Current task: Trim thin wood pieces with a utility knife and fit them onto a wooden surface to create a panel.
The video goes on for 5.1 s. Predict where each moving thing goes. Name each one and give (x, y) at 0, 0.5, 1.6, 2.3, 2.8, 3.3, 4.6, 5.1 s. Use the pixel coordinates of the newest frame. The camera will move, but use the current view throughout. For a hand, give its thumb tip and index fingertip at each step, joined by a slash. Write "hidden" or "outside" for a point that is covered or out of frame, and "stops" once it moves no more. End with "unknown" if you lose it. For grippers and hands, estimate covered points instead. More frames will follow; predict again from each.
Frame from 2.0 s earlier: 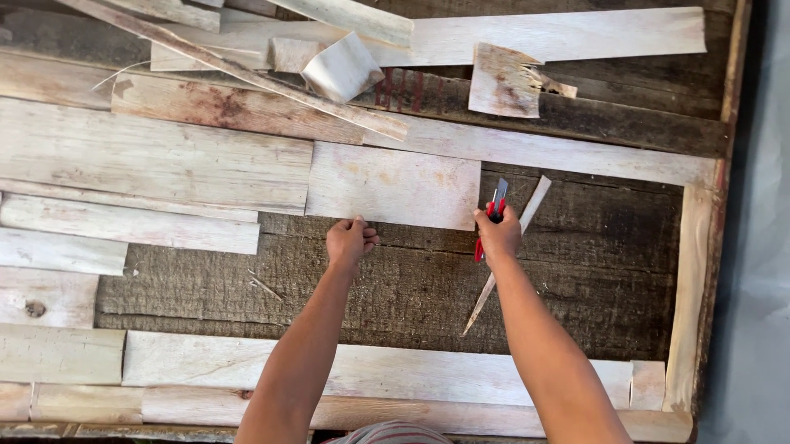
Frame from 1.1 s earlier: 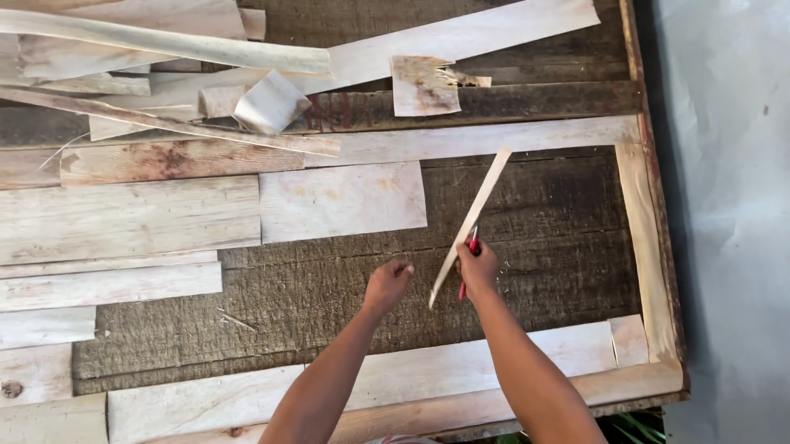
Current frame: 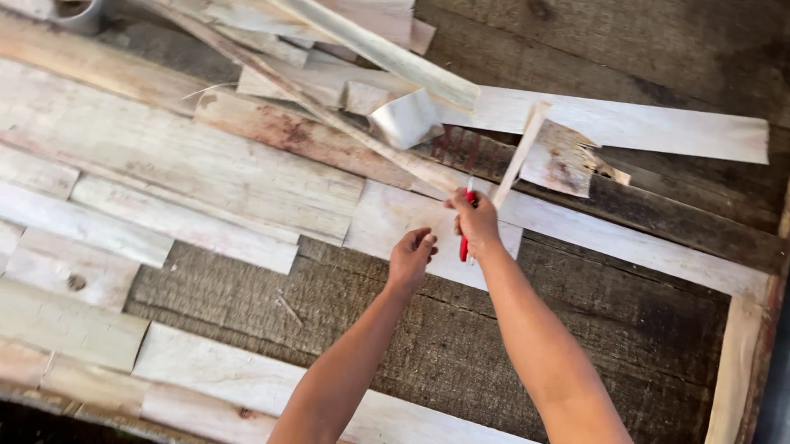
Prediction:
red utility knife: (467, 220) (490, 172) (411, 406) (316, 312) (297, 304) (261, 282) (303, 336) (295, 234)
left hand: (430, 236)/(428, 231) (419, 251)/(419, 246) (329, 433)/(318, 394) (254, 336)/(263, 309) (267, 327)/(272, 305) (236, 299)/(230, 278) (206, 318)/(205, 294) (185, 230)/(182, 208)
right hand: (452, 195)/(456, 194) (476, 153)/(492, 142) (400, 415)/(406, 396) (300, 319)/(314, 317) (293, 314)/(305, 318) (233, 294)/(256, 294) (283, 313)/(286, 315) (278, 208)/(283, 211)

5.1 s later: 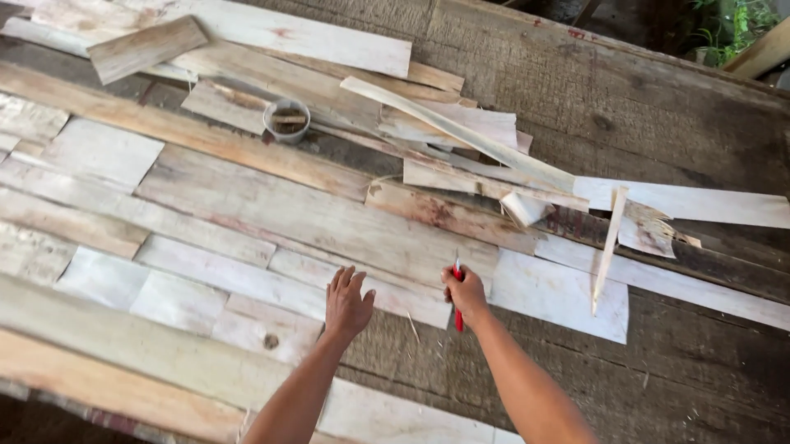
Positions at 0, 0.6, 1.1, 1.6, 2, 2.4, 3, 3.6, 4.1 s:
red utility knife: (458, 294) (433, 167) (437, 159) (469, 112) (506, 171) (505, 324) (557, 429) outside (620, 438)
wide veneer piece with a ragged end: (454, 126) (454, 126) (452, 125) (464, 124) (480, 123) (476, 273) (535, 376) (531, 377) (529, 372)
left hand: (372, 294)/(364, 276) (374, 160)/(369, 144) (383, 162)/(378, 145) (390, 142)/(363, 110) (383, 184)/(382, 176) (370, 290)/(372, 286) (443, 367)/(440, 362) (440, 369)/(432, 360) (445, 372)/(438, 368)
right hand: (443, 273)/(444, 275) (428, 142)/(431, 145) (429, 138)/(437, 138) (464, 105)/(470, 111) (508, 132)/(512, 137) (515, 290)/(520, 298) (571, 394)/(570, 406) (568, 429)/(570, 431) (610, 425)/(620, 409)

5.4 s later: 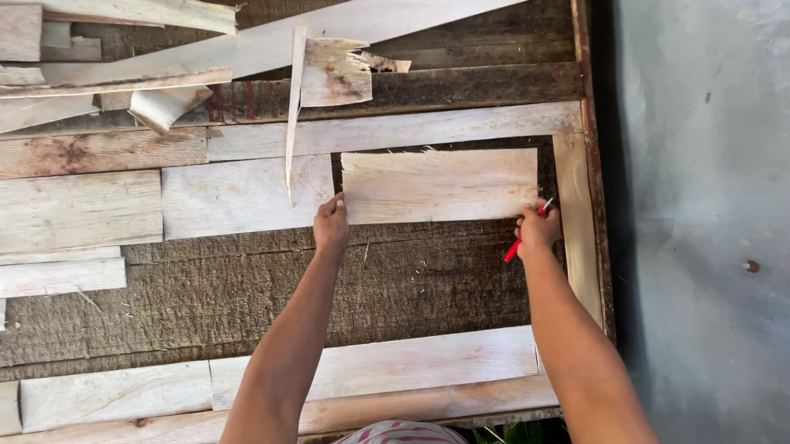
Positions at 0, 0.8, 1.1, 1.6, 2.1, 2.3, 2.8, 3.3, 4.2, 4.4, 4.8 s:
red utility knife: (527, 231) (520, 222) (519, 221) (518, 221) (519, 218) (519, 221) (525, 224) (520, 224) (527, 222) (526, 222) (486, 203)
wide veneer piece with a ragged end: (441, 185) (432, 180) (430, 181) (429, 179) stops
left hand: (342, 204)/(343, 194) (351, 203)/(351, 194) (380, 230)/(388, 197) (378, 225)/(389, 196) (377, 226)/(389, 196) (375, 227)/(388, 197) (403, 225)/(413, 193) (420, 231)/(425, 201) (417, 231)/(424, 201) (418, 230)/(425, 201) (396, 197)/(392, 182)
right hand: (526, 206)/(537, 202) (516, 197)/(529, 193) (513, 198)/(527, 192) (509, 199)/(525, 191) (508, 196)/(524, 187) (511, 199)/(526, 188) (517, 208)/(528, 196) (508, 217)/(512, 203) (517, 208)/(527, 195) (516, 209)/(526, 194) (476, 179)/(480, 173)

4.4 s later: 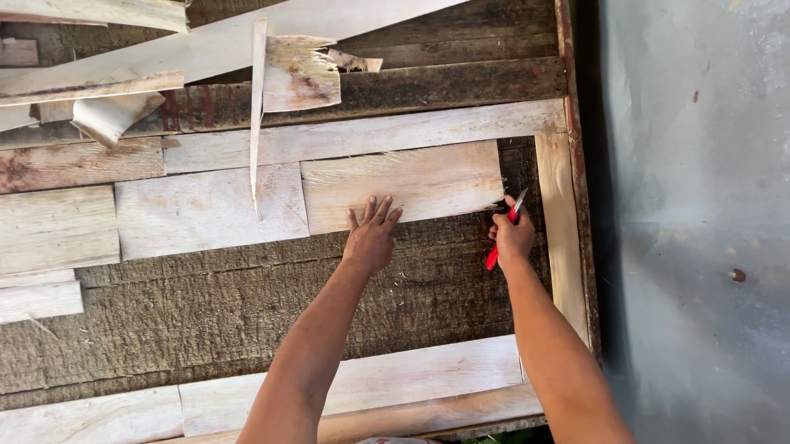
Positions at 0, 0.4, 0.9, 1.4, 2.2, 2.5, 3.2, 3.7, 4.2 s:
red utility knife: (506, 229) (463, 211) (293, 174) (294, 191) (444, 302) (478, 307) (487, 298) (488, 279) (509, 218)
narrow tapered wood strip: (257, 117) (257, 117) (255, 104) (271, 141) (423, 232) (458, 241) (467, 237) (469, 236) (475, 234)
left hand: (393, 241)/(400, 210) (368, 208)/(364, 192) (248, 181)/(238, 164) (255, 194)/(250, 176) (421, 284)/(422, 266) (461, 292)/(458, 277) (470, 212)/(466, 176) (472, 203)/(467, 167) (475, 204)/(470, 168)
right hand: (495, 216)/(506, 200) (452, 187)/(457, 179) (264, 157)/(280, 149) (263, 181)/(281, 169) (426, 283)/(435, 271) (461, 288)/(468, 277) (472, 279)/(477, 272) (474, 280)/(479, 272) (499, 216)/(507, 198)

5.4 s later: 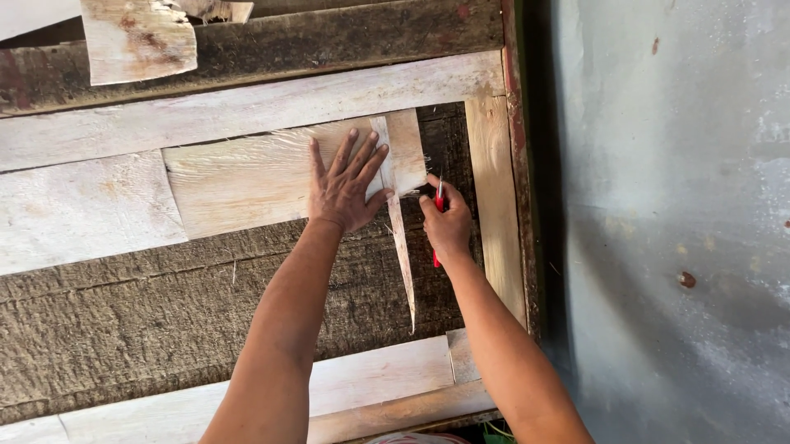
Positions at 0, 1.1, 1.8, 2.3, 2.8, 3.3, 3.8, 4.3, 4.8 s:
red utility knife: (438, 218) (434, 220) (435, 218) (436, 218) (433, 208) (400, 146) (396, 143) (392, 136) (401, 203)
right hand: (424, 199)/(427, 179) (418, 205)/(420, 197) (417, 204)/(419, 198) (418, 205)/(420, 196) (432, 190)/(425, 183) (386, 166)/(401, 161) (385, 167)/(398, 160) (380, 166)/(392, 162) (393, 235)/(407, 219)

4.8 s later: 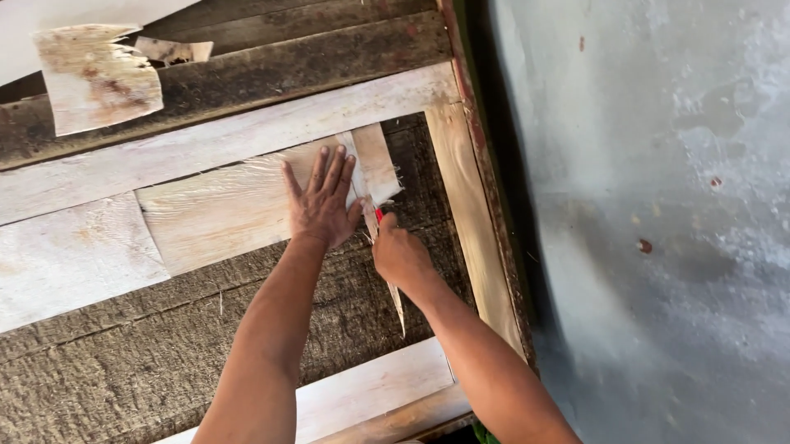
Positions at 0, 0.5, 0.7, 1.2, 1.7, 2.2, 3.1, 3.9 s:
red utility knife: (379, 216) (389, 208) (372, 170) (361, 153) (367, 173) (382, 228) (392, 257) (390, 256)
right hand: (375, 247)/(387, 230) (383, 234)/(396, 226) (364, 191)/(378, 186) (356, 177)/(368, 171) (365, 197)/(375, 190) (385, 252)/(395, 233) (379, 276)/(394, 266) (377, 276)/(392, 266)

